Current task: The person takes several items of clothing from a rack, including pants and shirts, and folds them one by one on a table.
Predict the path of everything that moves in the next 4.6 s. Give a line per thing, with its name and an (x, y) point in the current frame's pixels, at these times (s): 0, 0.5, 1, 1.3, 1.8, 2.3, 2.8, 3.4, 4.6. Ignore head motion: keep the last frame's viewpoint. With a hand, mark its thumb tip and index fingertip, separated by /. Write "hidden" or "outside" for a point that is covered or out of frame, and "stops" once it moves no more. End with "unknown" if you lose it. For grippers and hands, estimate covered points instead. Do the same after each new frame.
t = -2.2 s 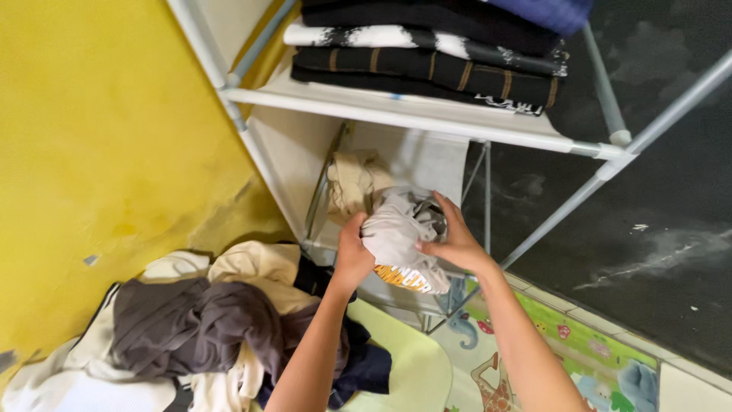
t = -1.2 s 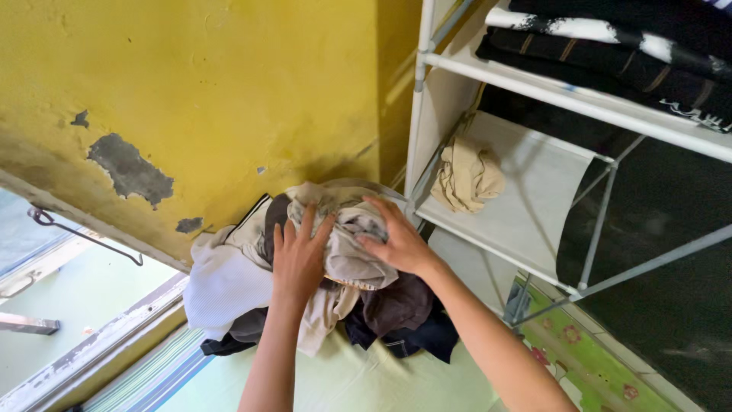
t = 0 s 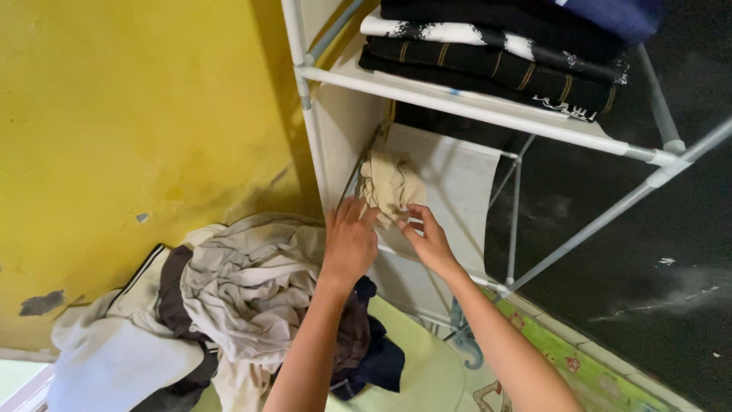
beige shirt: (390, 185) (395, 173) (396, 175) (402, 190) (407, 206) (342, 226) (237, 286) (242, 295) (244, 329)
left hand: (369, 230)/(375, 209) (378, 205)/(383, 185) (387, 200)/(380, 179) (402, 208)/(378, 170) (403, 207)/(409, 190) (303, 226)/(287, 195) (231, 299)/(191, 261) (228, 322)/(202, 283) outside
right hand: (400, 224)/(406, 206) (397, 213)/(412, 182) (398, 216)/(398, 212) (395, 242)/(395, 237) (424, 222)/(435, 182) (375, 216)/(376, 201) (241, 294)/(241, 240) (261, 316)/(256, 250) outside

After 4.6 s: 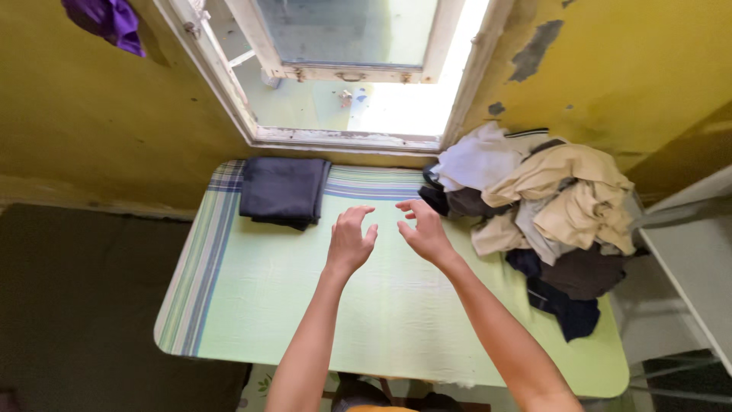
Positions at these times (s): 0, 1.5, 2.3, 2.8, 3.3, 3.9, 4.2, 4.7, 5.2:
folded black pants: (284, 190) (285, 188) (276, 164) (340, 174) (520, 213) (730, 322) (730, 309) (722, 288) outside
left hand: (374, 227)/(371, 208) (269, 203)/(255, 199) (263, 178)/(284, 182) (315, 171)/(305, 149) (479, 186)/(461, 138) (681, 264)/(701, 218) (695, 256)/(714, 219) (706, 241)/(720, 210) (706, 248)/(728, 216)
right hand: (400, 224)/(399, 207) (313, 196)/(327, 182) (296, 164)/(303, 140) (382, 183)/(396, 138) (557, 252)/(601, 207) outside outside outside outside

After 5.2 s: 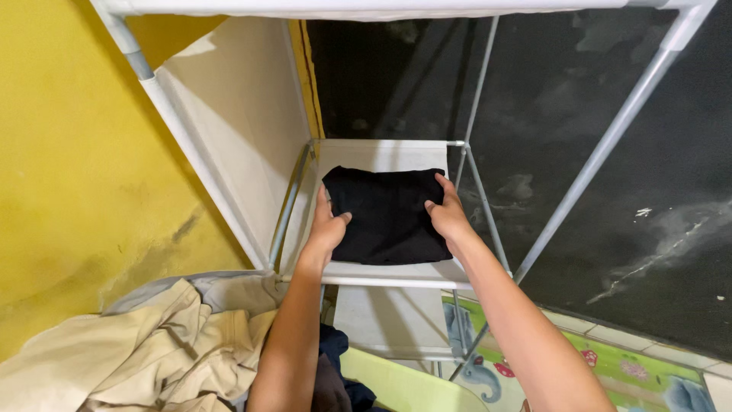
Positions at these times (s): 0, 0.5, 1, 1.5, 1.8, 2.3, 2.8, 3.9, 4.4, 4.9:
left hand: (347, 215)/(322, 183) (336, 223)/(314, 186) (390, 224)/(381, 202) (380, 216)/(374, 189) (364, 207)/(344, 188) (365, 214)/(346, 193) outside outside outside unknown
right hand: (428, 203)/(437, 175) (427, 214)/(440, 183) (397, 224)/(406, 200) (388, 215)/(391, 193) (402, 205)/(414, 187) (385, 213)/(388, 201) (154, 344)/(151, 322) outside outside outside

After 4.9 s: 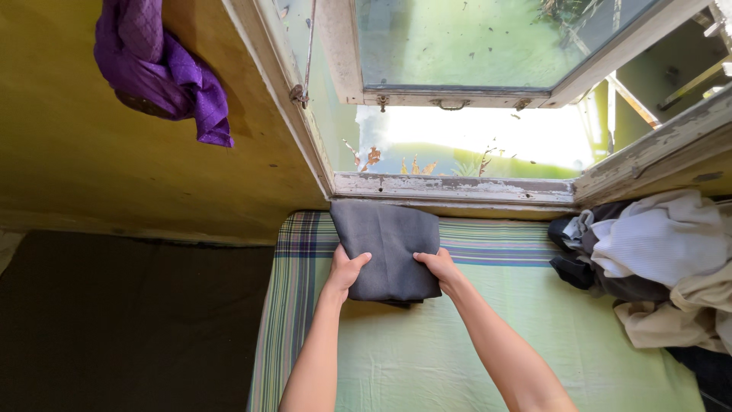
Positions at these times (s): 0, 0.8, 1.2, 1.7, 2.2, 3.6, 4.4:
folded dark grey pants: (388, 252) (550, 251) outside outside outside outside outside
left hand: (368, 254)/(358, 236) (523, 247)/(487, 200) outside/(731, 251) outside outside outside outside
right hand: (416, 254)/(417, 253) (594, 256)/(631, 228) outside outside outside outside outside

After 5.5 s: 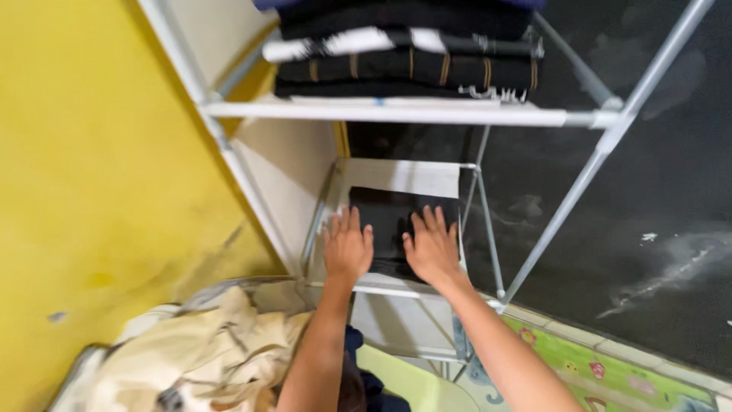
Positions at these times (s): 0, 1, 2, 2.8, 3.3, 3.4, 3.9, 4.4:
beige shirt: (200, 355) (200, 355) outside outside outside outside outside outside
left hand: (368, 228)/(353, 208) outside outside unknown
right hand: (408, 237)/(418, 217) outside outside outside outside outside outside outside

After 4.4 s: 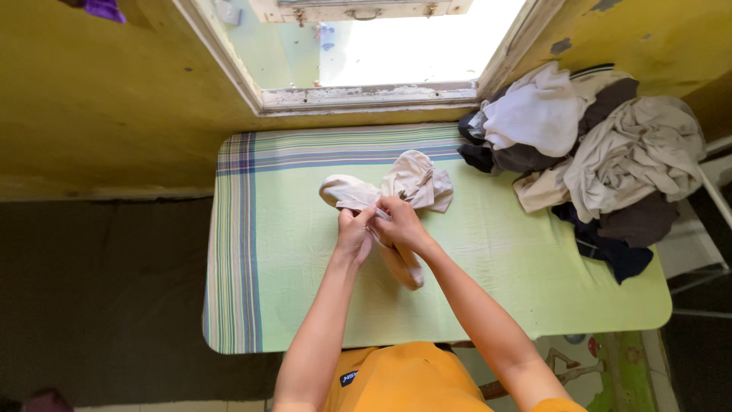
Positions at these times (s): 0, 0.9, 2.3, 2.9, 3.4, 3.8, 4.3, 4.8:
beige shirt: (391, 200) (356, 215) (380, 226) (381, 225) (386, 221) (385, 218) (389, 221) (379, 213)
left hand: (368, 204)/(368, 193) (332, 233)/(308, 208) (354, 227)/(345, 213) (366, 254)/(364, 252) (363, 227)/(355, 198) (366, 232)/(351, 226) (355, 220)/(355, 218) (342, 207)/(333, 202)
right hand: (368, 218)/(375, 210) (364, 213)/(367, 215) (408, 244)/(406, 210) (393, 235)/(393, 223) (393, 221)/(398, 188) (407, 238)/(397, 213) (390, 214)/(389, 214) (400, 197)/(411, 192)

